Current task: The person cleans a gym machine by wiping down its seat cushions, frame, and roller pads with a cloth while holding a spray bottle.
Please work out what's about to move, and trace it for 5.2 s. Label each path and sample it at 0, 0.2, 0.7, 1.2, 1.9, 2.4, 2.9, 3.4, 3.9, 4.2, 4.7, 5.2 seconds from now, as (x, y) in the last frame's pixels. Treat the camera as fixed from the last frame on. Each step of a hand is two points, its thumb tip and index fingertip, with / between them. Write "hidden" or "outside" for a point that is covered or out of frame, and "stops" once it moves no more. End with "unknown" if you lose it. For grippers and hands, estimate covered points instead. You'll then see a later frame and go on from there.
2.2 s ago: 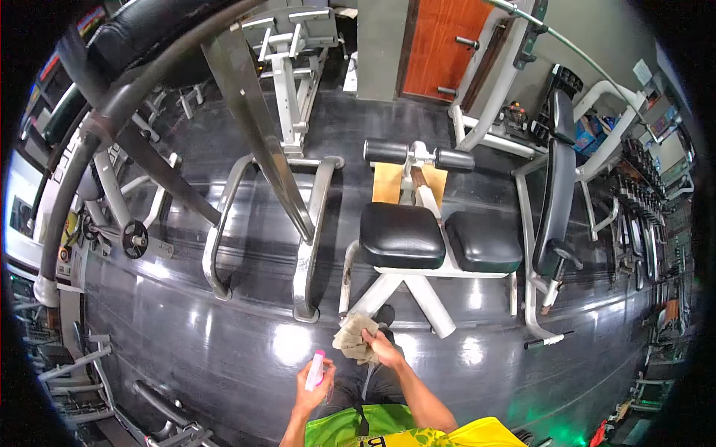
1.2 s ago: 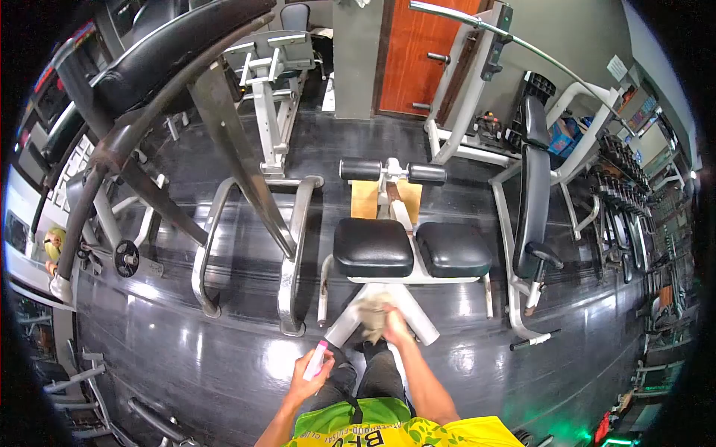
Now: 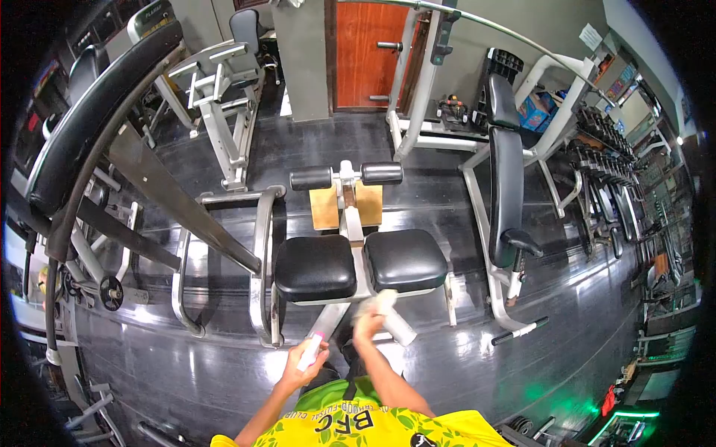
beige cloth: (377, 306) (325, 312) (413, 299) (383, 313) (379, 312) (356, 312) (430, 302) (343, 310) (278, 318) (320, 319) (426, 302) (343, 321)
spray bottle with white and pink nozzle: (310, 352) (310, 348) (318, 350) (313, 351) (313, 348) (318, 347) (312, 348) (290, 355) (286, 370) (290, 365) (298, 352) (302, 342)
left hand: (327, 354)/(325, 348) (326, 348)/(325, 343) (336, 351)/(334, 344) (331, 351)/(328, 344) (332, 348)/(329, 342) (337, 348)/(335, 341) (331, 348)/(328, 341) (308, 351)/(303, 345) (302, 365)/(297, 359) (306, 360)/(302, 354) (316, 351)/(313, 344) (318, 344)/(316, 336)
right hand: (373, 302)/(382, 299) (335, 310)/(336, 308) (416, 297)/(414, 294) (395, 297)/(383, 296) (389, 300)/(381, 301) (360, 303)/(355, 309) (431, 299)/(427, 296) (350, 303)/(348, 305) (281, 309)/(275, 314) (329, 304)/(318, 308) (434, 298)/(427, 293) (350, 314)/(347, 315)

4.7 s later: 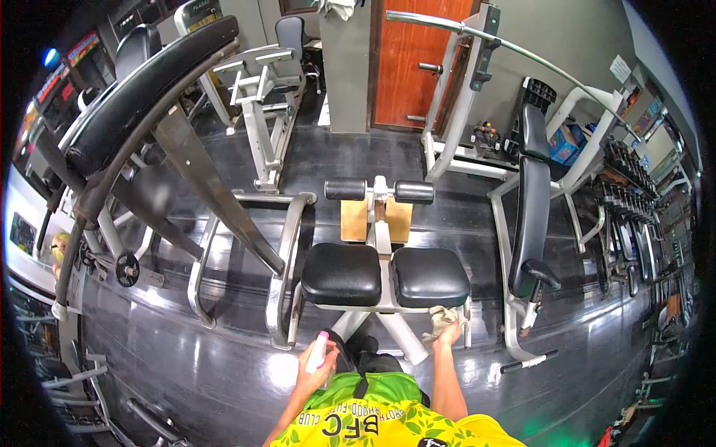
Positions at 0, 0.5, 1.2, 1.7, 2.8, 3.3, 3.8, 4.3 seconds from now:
beige cloth: (444, 321) (362, 330) (457, 306) (463, 269) (394, 260) (384, 282) (390, 280) (385, 288)
spray bottle with white and pink nozzle: (318, 352) (323, 342) (363, 330) (379, 323) (372, 335) (362, 332) (351, 331) (356, 341)
left hand: (336, 352)/(334, 346) (339, 346)/(338, 338) (376, 336)/(371, 328) (390, 324)/(384, 325) (386, 332)/(380, 331) (377, 326)/(372, 324) (367, 323)/(361, 319) (371, 333)/(364, 330)
right hand: (453, 317)/(446, 313) (369, 324)/(366, 325) (467, 302)/(461, 296) (469, 265)/(463, 261) (384, 273)/(383, 267) (389, 303)/(390, 301) (398, 267)/(394, 269) (384, 277)/(378, 255)

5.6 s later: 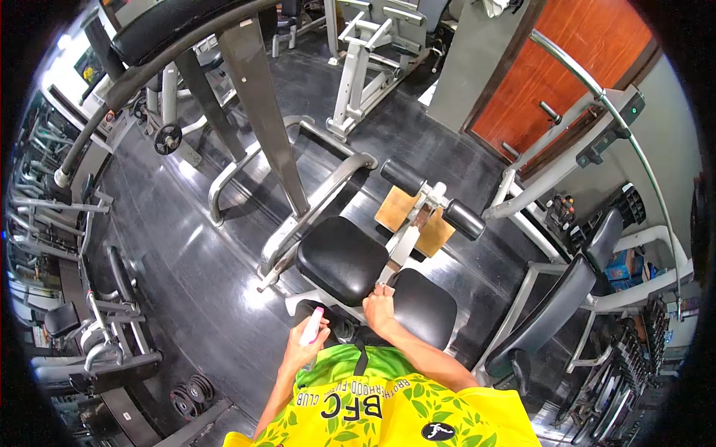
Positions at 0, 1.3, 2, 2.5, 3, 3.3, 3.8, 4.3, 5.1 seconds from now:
beige cloth: (383, 285) (458, 347) (490, 377) (479, 370) (476, 317) (444, 287) (431, 279) (442, 285) (460, 324)
spray bottle with white and pink nozzle: (312, 327) (371, 339) (398, 350) (393, 338) (386, 332) (367, 330) stops
left hand: (328, 331)/(326, 323) (379, 351)/(378, 343) (400, 359)/(397, 354) (399, 350)/(396, 345) (394, 344)/(392, 336) (377, 342)/(376, 334) stops
right hand: (370, 306)/(372, 304) (483, 357)/(470, 343) (506, 385)/(503, 370) (500, 372)/(496, 360) (476, 314)/(474, 316) (433, 287)/(433, 284) (438, 294)/(434, 289) (432, 294)/(432, 289) (459, 330)/(458, 322)

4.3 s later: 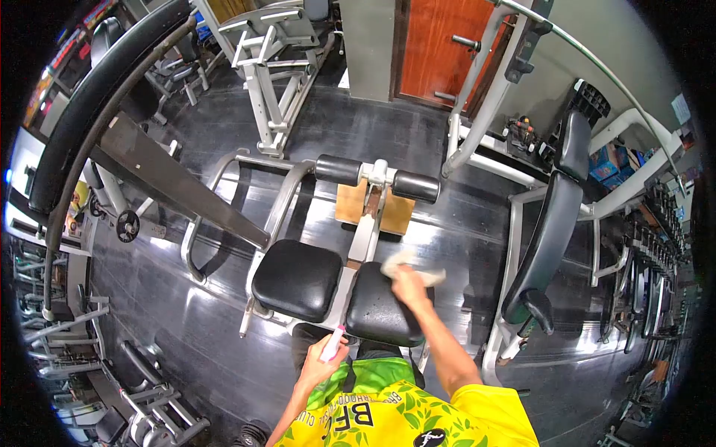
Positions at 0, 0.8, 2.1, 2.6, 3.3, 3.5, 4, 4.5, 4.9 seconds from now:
beige cloth: (407, 266) (443, 296) (392, 263) (401, 281) (354, 282) (384, 287) (399, 290) (422, 301) (368, 296)
spray bottle with white and pink nozzle: (331, 345) (327, 342) (327, 346) (328, 342) (324, 342) (322, 341) (313, 341) stops
left hand: (347, 349)/(345, 343) (346, 347)/(345, 340) (344, 351)/(343, 343) (345, 348)/(343, 341) (341, 348)/(339, 341) (340, 347)/(339, 340) (332, 346)/(330, 338) stops
right hand: (399, 279)/(398, 274) (444, 304)/(441, 295) (385, 291)/(379, 285) (417, 307)/(406, 295) (351, 305)/(349, 304) (401, 310)/(391, 303) (378, 307)/(376, 302) (429, 332)/(421, 323) (356, 325)/(353, 317)

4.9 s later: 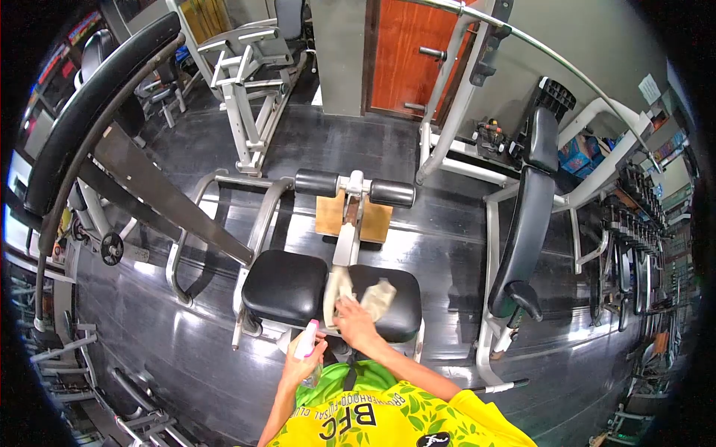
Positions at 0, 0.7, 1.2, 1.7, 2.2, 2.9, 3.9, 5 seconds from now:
beige cloth: (356, 296) (414, 301) (367, 293) (412, 278) (409, 314) (364, 275) (413, 292) (370, 301)
right hand: (347, 325)/(343, 318) (410, 331)/(408, 320) (374, 314)/(365, 303) (419, 288)/(415, 284) (395, 334)/(400, 326) (348, 283)/(351, 277) (424, 293)/(422, 279) (360, 304)/(364, 283)

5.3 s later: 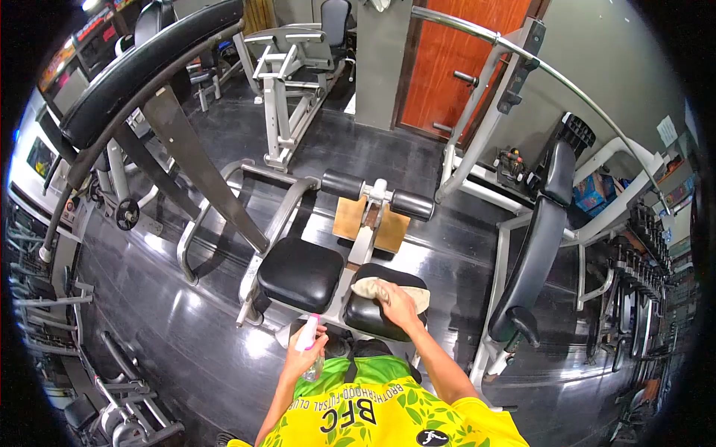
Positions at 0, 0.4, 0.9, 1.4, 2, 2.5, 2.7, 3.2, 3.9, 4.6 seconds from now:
beige cloth: (386, 293) (369, 267) (364, 280) (371, 319) (443, 343) (428, 309) (430, 298) (417, 276) (370, 258) (393, 310)
spray bottle with white and pink nozzle: (308, 334) (294, 345) (286, 360) (300, 368) (300, 376) (313, 366) (314, 361) (318, 337) (306, 331) (300, 337)
left hand: (326, 338)/(325, 330) (313, 348)/(310, 340) (304, 362)/(301, 356) (318, 371)/(315, 363) (319, 379)/(317, 373) (331, 373)/(329, 366) (332, 367)/(331, 361) (336, 342)/(335, 335) (326, 333)/(325, 327) (320, 344)/(320, 335)
right hand: (378, 299)/(381, 281) (355, 269)/(360, 263) (340, 305)/(342, 300) (379, 352)/(373, 343) (452, 339)/(452, 333) (425, 319)/(427, 316) (431, 302)/(429, 297) (417, 275)/(415, 276) (346, 275)/(345, 276) (395, 343)/(386, 331)

